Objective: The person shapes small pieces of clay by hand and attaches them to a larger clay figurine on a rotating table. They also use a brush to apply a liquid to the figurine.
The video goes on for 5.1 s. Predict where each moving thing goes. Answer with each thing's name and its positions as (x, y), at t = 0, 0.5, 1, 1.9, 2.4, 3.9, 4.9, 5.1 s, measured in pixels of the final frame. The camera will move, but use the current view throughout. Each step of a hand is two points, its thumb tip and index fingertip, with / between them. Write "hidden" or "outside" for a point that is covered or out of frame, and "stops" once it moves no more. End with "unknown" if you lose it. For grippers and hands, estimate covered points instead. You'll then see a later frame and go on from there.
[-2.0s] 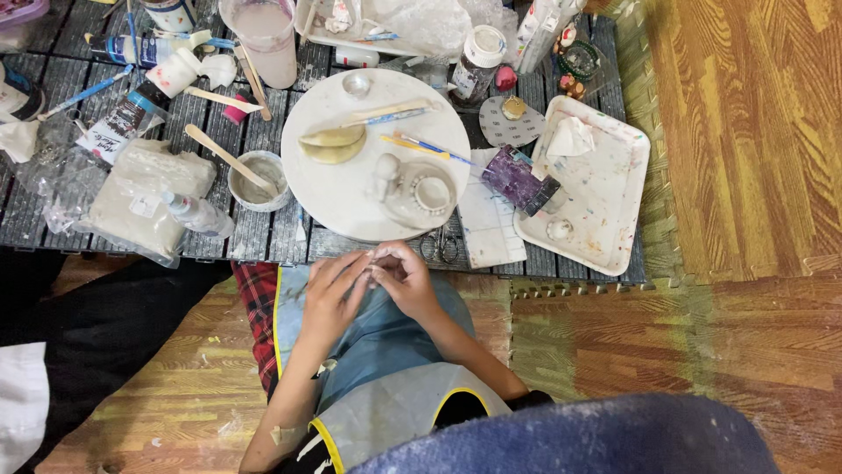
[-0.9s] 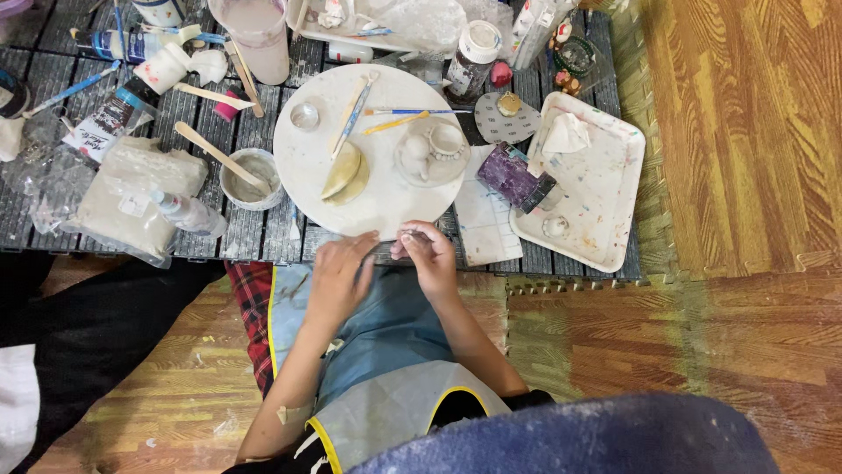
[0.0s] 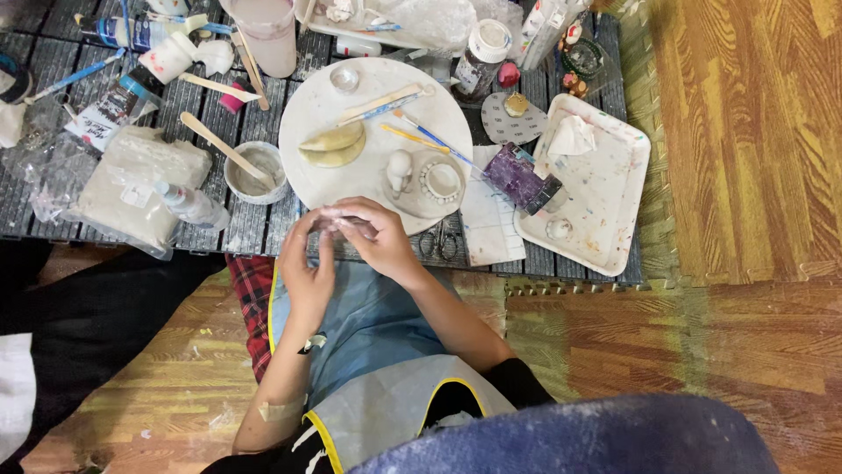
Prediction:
small clear spray bottle: (193, 205) (193, 205) (193, 205) (193, 205) (190, 204) (247, 245) (185, 236) (182, 238)
small piece of grey clay: (329, 220) (343, 214) (335, 220) (356, 227) (354, 229) (287, 254) (329, 232) (331, 227)
left hand: (325, 234)/(318, 214) (337, 227)/(333, 215) (325, 229)/(321, 219) (303, 244)/(298, 227) (215, 196)/(155, 167) (275, 238)/(256, 231) (176, 222)/(170, 204) (193, 233)/(144, 219)
right hand: (341, 225)/(332, 210) (350, 218)/(343, 207) (347, 224)/(333, 210) (354, 225)/(350, 219) (356, 229)/(349, 221) (300, 246)/(293, 244) (332, 234)/(333, 230) (334, 237)/(331, 225)

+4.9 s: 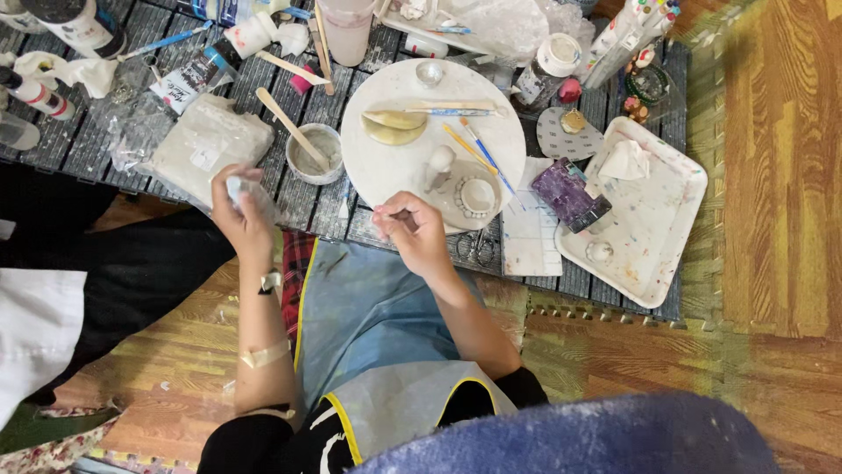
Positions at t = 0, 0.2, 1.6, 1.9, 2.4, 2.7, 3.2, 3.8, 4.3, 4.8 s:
small piece of grey clay: (380, 216) (383, 212) (384, 238) (386, 239) (393, 243) (393, 246) (387, 249) (384, 238) (398, 236) (396, 229)
left hand: (243, 183)/(239, 166) (256, 196)/(216, 176) (378, 241)/(375, 231) (383, 241)/(379, 239) (393, 252)/(393, 237) (392, 257)/(388, 242) (385, 257)/(380, 251) (379, 241)/(374, 231) (395, 254)/(392, 236) (393, 248)/(381, 219)
right hand: (382, 218)/(385, 214) (385, 221)/(384, 209) (392, 243)/(387, 230) (393, 248)/(392, 235) (400, 245)/(402, 235) (398, 249)/(401, 245) (398, 250)/(391, 246) (387, 254)/(386, 233) (410, 240)/(408, 230) (403, 236)/(402, 224)

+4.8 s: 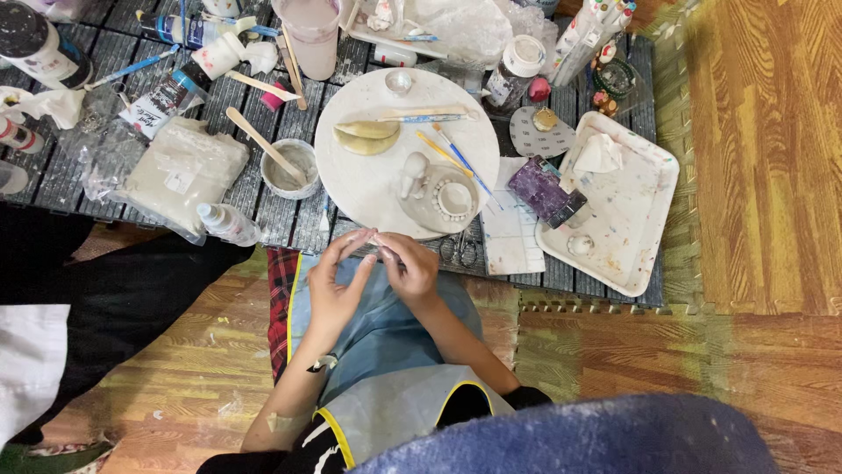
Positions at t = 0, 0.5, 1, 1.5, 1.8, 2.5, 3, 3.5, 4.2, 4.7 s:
left hand: (373, 259)/(358, 230) (365, 255)/(341, 231) (368, 249)/(360, 219) (368, 247)/(360, 220) (368, 248)/(358, 219) (366, 247)/(351, 211) (364, 248)/(350, 212) (359, 243)/(345, 207) (357, 243)/(343, 207) (373, 255)/(363, 221)
right hand: (383, 246)/(381, 234) (373, 255)/(368, 243) (411, 240)/(421, 207) (433, 252)/(439, 227) (437, 255)/(441, 229) (408, 246)/(408, 214) (445, 256)/(442, 237) (413, 252)/(415, 217) (437, 263)/(435, 242) (457, 254)/(464, 232)

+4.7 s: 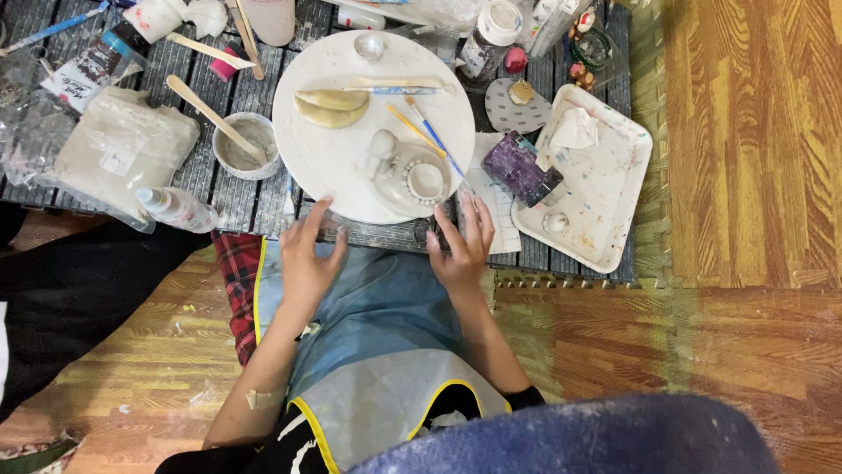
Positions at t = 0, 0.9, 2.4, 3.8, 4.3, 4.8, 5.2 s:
left hand: (340, 235)/(326, 199) (346, 238)/(330, 201) (351, 244)/(339, 208) (318, 193)/(316, 161) (315, 210)/(309, 192) (306, 203)/(304, 175) (309, 212)/(304, 189)
right hand: (429, 231)/(436, 208) (424, 230)/(421, 212) (405, 248)/(420, 216) (384, 237)/(390, 213) stops

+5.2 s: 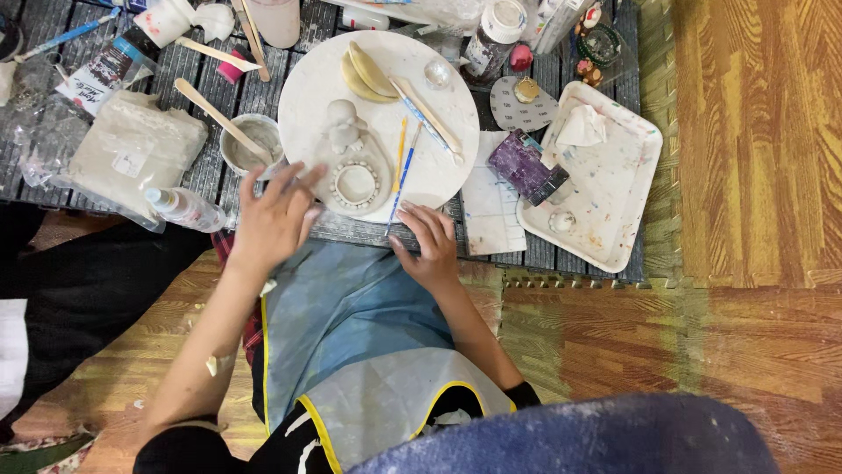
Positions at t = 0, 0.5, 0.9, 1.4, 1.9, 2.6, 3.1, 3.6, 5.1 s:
left hand: (317, 211)/(312, 188) (333, 242)/(319, 232) (348, 258)/(341, 242) (313, 215)/(306, 208) (325, 240)/(321, 230) (368, 261)/(357, 263) (317, 234)/(309, 233) (340, 243)/(326, 235) (331, 223)/(320, 212)

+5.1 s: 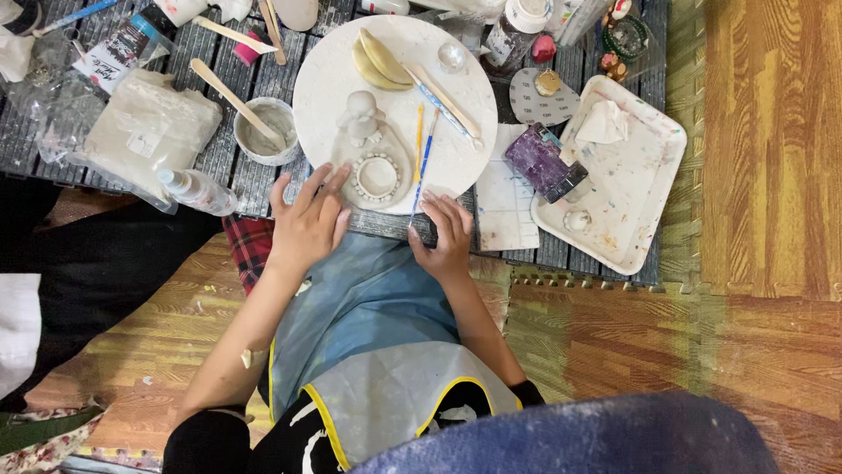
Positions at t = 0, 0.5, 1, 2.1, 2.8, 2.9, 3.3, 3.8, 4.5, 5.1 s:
left hand: (347, 208)/(336, 196) (355, 220)/(350, 208) (367, 232)/(359, 224) (389, 242)/(376, 238) (362, 226)/(356, 226) (369, 231)/(362, 231) (393, 247)/(386, 241) (396, 249)/(386, 241) (393, 249)/(384, 241) (385, 217)/(374, 208)
right hand: (412, 225)/(425, 204) (412, 225)/(425, 204) (411, 225)/(424, 203) (411, 224)/(424, 199) (410, 203)/(410, 163) (413, 209)/(418, 168) (427, 221)/(436, 187) (419, 169)/(409, 161) (411, 177)/(403, 168) (442, 160)/(431, 139)

